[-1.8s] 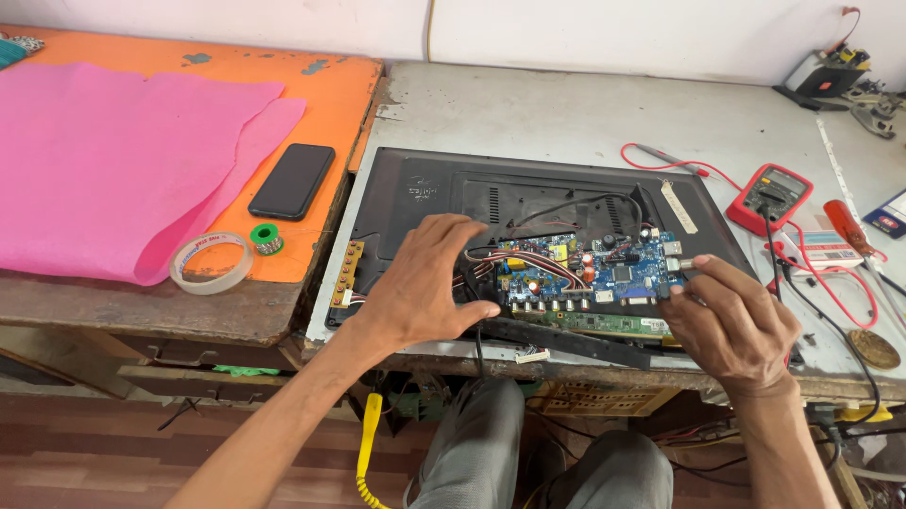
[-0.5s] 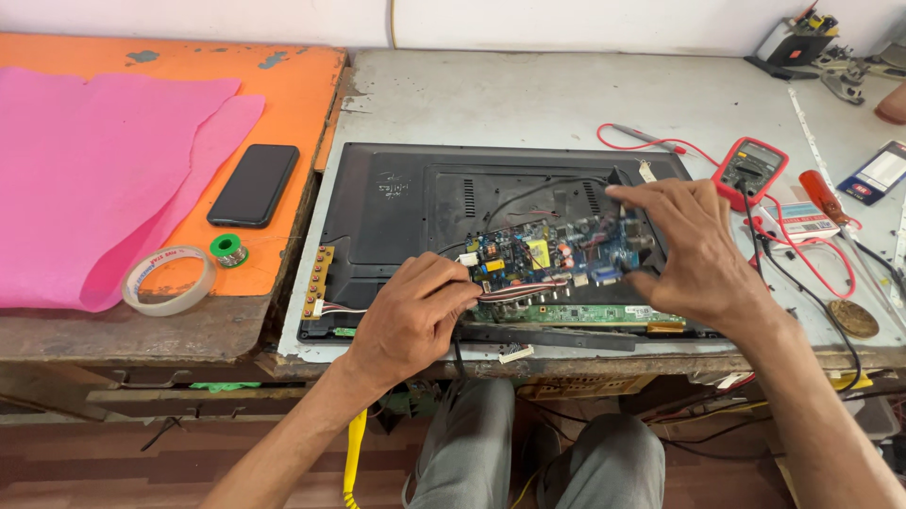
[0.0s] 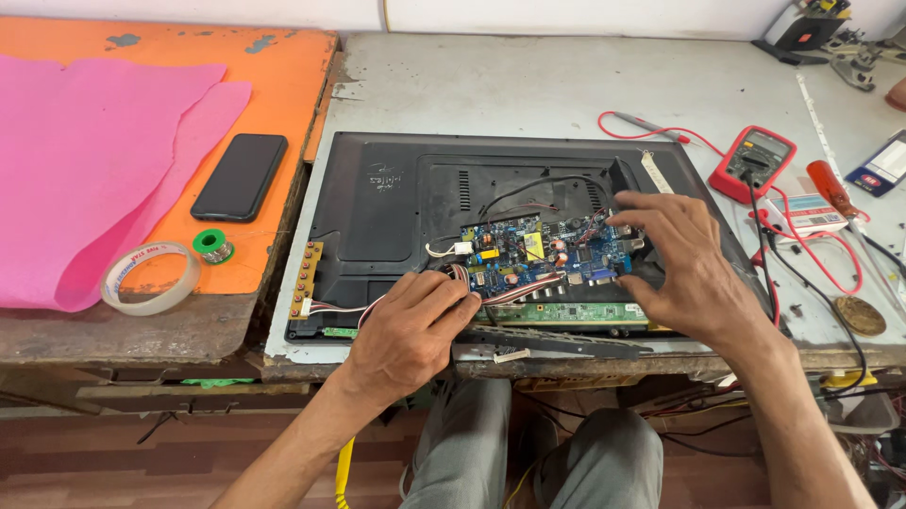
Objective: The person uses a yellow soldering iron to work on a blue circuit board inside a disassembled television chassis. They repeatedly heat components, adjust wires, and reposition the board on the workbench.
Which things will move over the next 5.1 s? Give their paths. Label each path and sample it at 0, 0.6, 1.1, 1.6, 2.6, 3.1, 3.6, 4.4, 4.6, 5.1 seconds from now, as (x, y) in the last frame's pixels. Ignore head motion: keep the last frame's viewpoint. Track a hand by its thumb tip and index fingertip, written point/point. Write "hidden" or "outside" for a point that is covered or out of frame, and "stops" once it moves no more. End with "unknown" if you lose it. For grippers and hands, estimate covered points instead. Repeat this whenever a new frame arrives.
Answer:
left hand: (456, 318)/(473, 298) (459, 320)/(474, 298) (459, 320)/(474, 296) (461, 322)/(474, 298) (504, 423)/(507, 414) (497, 442)/(499, 431) (490, 445)/(497, 429) (498, 439)/(499, 431) stops
right hand: (623, 284)/(615, 220) (575, 296)/(559, 266) (575, 290)/(560, 272) (571, 264)/(562, 251) (628, 282)/(561, 264) (627, 280)/(563, 264) (619, 280)/(558, 260) (613, 269)/(554, 247) stops

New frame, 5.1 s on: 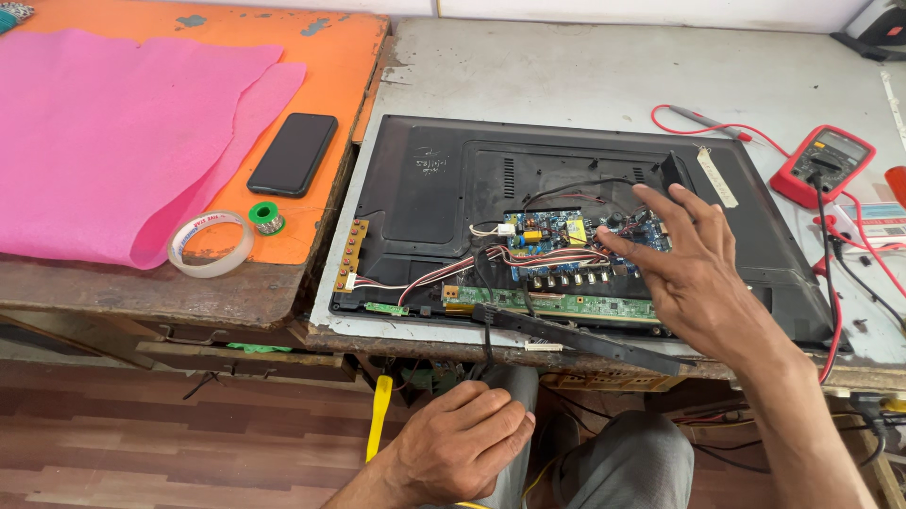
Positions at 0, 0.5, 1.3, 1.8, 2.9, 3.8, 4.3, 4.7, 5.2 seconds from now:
blue circuit board: (586, 242) (586, 242) (588, 244) (590, 245) (607, 257) (620, 250) (615, 247) (616, 248) (609, 208)
black power plug with cord: (868, 407) (868, 407) (868, 407) (868, 407) hidden (850, 407) outside hidden hidden
left hand: (526, 427)/(527, 422) (526, 426)/(528, 418) (576, 374)/(562, 297) (586, 367)/(559, 288) (566, 348)/(560, 302) (585, 261)/(614, 241) (590, 266)/(593, 257) (580, 248)/(598, 253) (599, 191)/(600, 204)
right hand: (652, 268)/(599, 243) (662, 275)/(605, 259) (657, 278)/(604, 257) (656, 276)/(602, 256) (856, 414)/outside (871, 432)/(856, 436) outside (701, 502)/(711, 484) (455, 470)/(423, 416)

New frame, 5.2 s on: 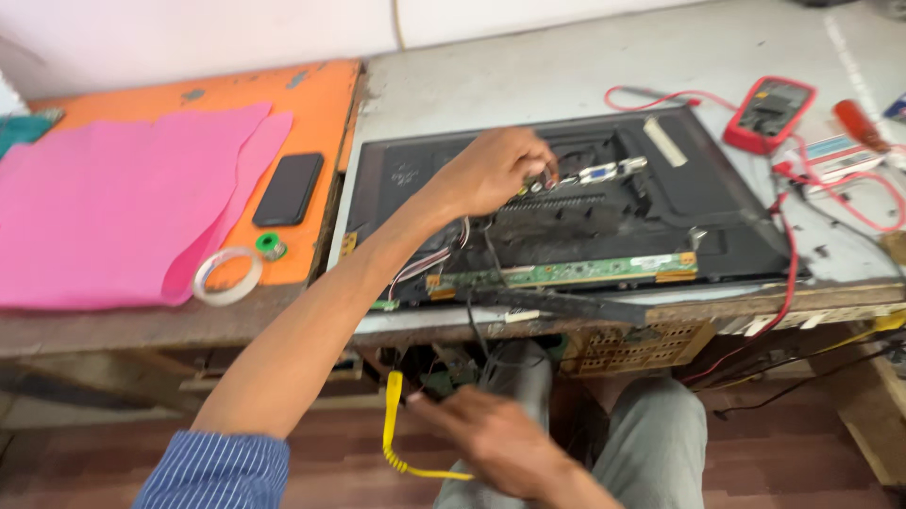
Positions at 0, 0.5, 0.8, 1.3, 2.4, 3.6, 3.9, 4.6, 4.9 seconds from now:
blue circuit board: (558, 181) (548, 169) (540, 161) (535, 150) (535, 149) (527, 151) (525, 156) (519, 159) (521, 162)
yellow soldering iron: (392, 396) (393, 392) (415, 418) (650, 355) (641, 231) (634, 229) stops
left hand: (545, 168)/(550, 179) (537, 192)/(533, 174) (522, 180)/(519, 167) (523, 139)/(530, 146) (530, 130)/(528, 154) (515, 143)/(528, 150) (520, 144)/(515, 152) (510, 150)/(522, 149) (511, 152)/(525, 154)
right hand: (462, 442)/(425, 396) (390, 443)/(387, 421) (439, 441)/(434, 424) (682, 406)/(689, 388) (679, 245)/(663, 228) (672, 243)/(657, 226) stops

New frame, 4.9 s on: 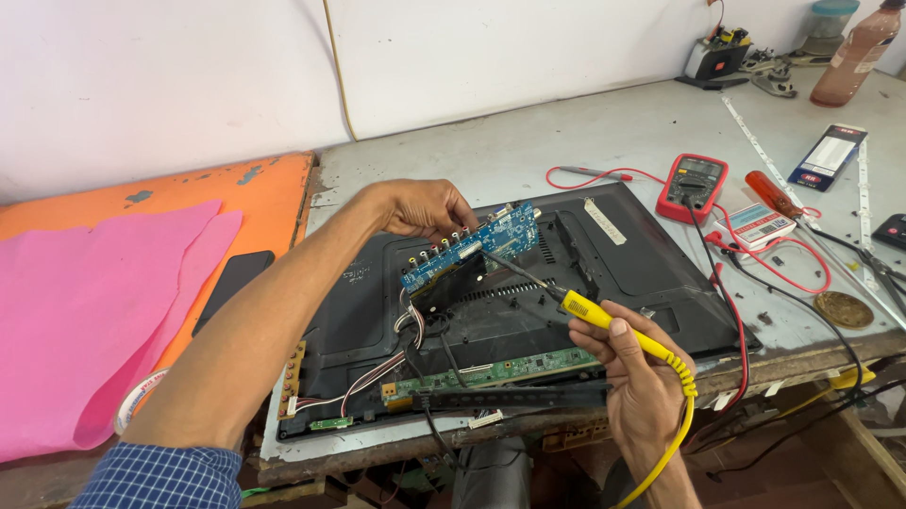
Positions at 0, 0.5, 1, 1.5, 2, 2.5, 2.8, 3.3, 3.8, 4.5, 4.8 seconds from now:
yellow soldering iron: (586, 310) (582, 310) (582, 312) (581, 314) (580, 312) (574, 316) (573, 317) (571, 315) stops
left hand: (461, 239)/(476, 239) (461, 244)/(475, 241) (468, 248)/(480, 248) (470, 252)/(486, 246) (466, 250)/(483, 241) (465, 257)/(475, 250) (466, 255)/(476, 250) (464, 254)/(471, 251) (460, 256)/(469, 251) (464, 246)/(477, 248) (467, 218)/(467, 244)
right hand: (622, 321)/(604, 304) (617, 326)/(603, 306) (617, 328)/(603, 308) (615, 325)/(600, 311) (616, 322)/(600, 307) (604, 331)/(592, 315) (604, 333)/(590, 316) (600, 330)/(589, 313) stops

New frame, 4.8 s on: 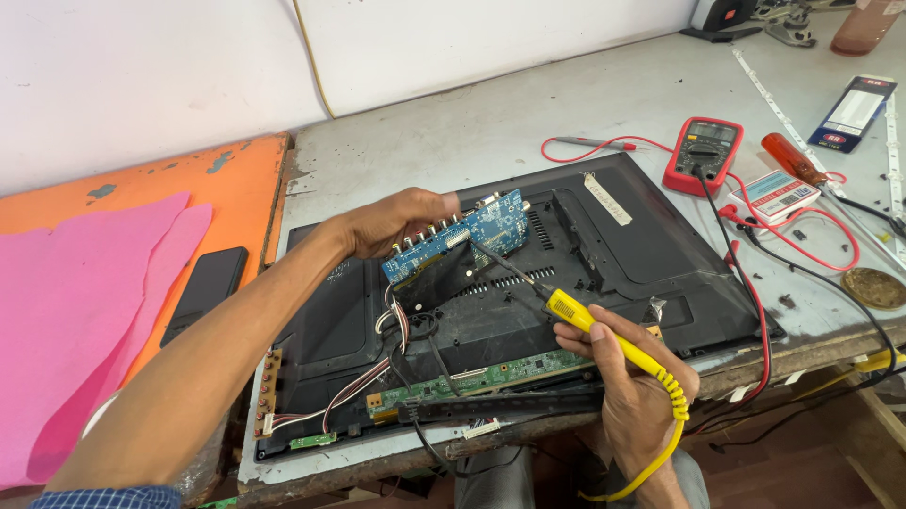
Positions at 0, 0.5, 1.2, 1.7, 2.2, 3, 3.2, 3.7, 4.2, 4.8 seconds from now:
blue circuit board: (459, 236) (457, 236) (460, 236) (460, 237) (461, 236) (462, 238) (476, 245) stops
yellow soldering iron: (569, 310) (569, 311) (575, 311) (573, 311) (575, 311) (580, 313) (603, 319) (739, 352) (825, 405) outside
small orange capacitor: hidden hidden hidden hidden hidden hidden (454, 189) (488, 188) (605, 242) (752, 248)
left hand: (454, 204)/(456, 233) (466, 216)/(438, 237) (451, 235)/(471, 227) (457, 232)/(473, 228) (455, 238)/(475, 227) (459, 220)/(466, 218) (449, 188)/(453, 190) (471, 190)/(485, 182) (568, 231)/(587, 236) (701, 244)/(698, 241)
right hand: (601, 324)/(592, 305) (600, 325)/(592, 305) (609, 325)/(597, 307) (608, 326)/(597, 308) (611, 327)/(599, 309) (618, 328)/(604, 312) (642, 338)/(627, 320) (785, 395)/(761, 379) (878, 441)/(843, 409) outside

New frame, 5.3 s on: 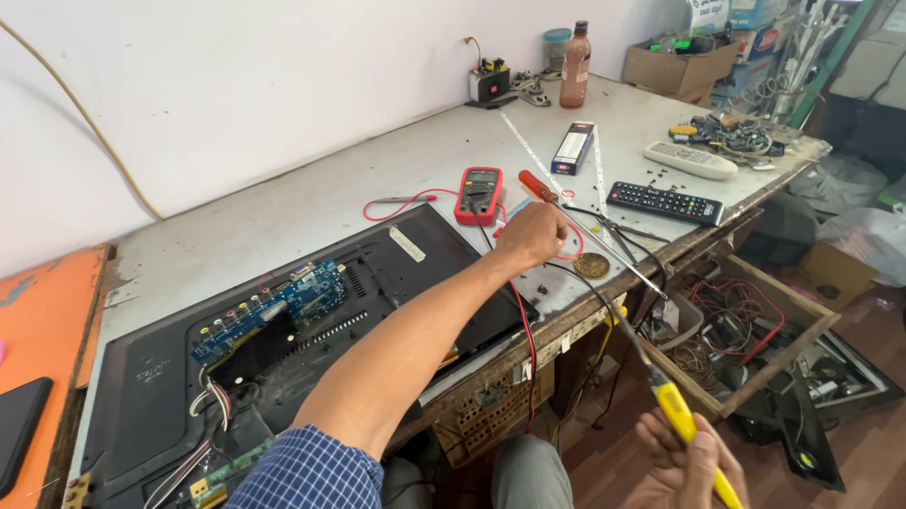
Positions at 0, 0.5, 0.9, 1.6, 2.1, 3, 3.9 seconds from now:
blue circuit board: (272, 311) (272, 311) (272, 311) (272, 311) (289, 295) stops
yellow soldering iron: (674, 410) (633, 392) (655, 348) (647, 283) (546, 322) (375, 341) (367, 338)
left hand: (560, 241)/(566, 239) (434, 233)/(439, 208) (229, 281)/(234, 237) (240, 309)/(247, 281) (231, 332)/(270, 300) (226, 337)/(271, 322) (233, 335)/(273, 327)
right hand: (709, 441)/(700, 422) (673, 412)/(652, 397) (689, 364)/(676, 354) (659, 280)/(647, 285) (565, 344)/(565, 332) (404, 345)/(394, 334) (390, 345)/(385, 329)

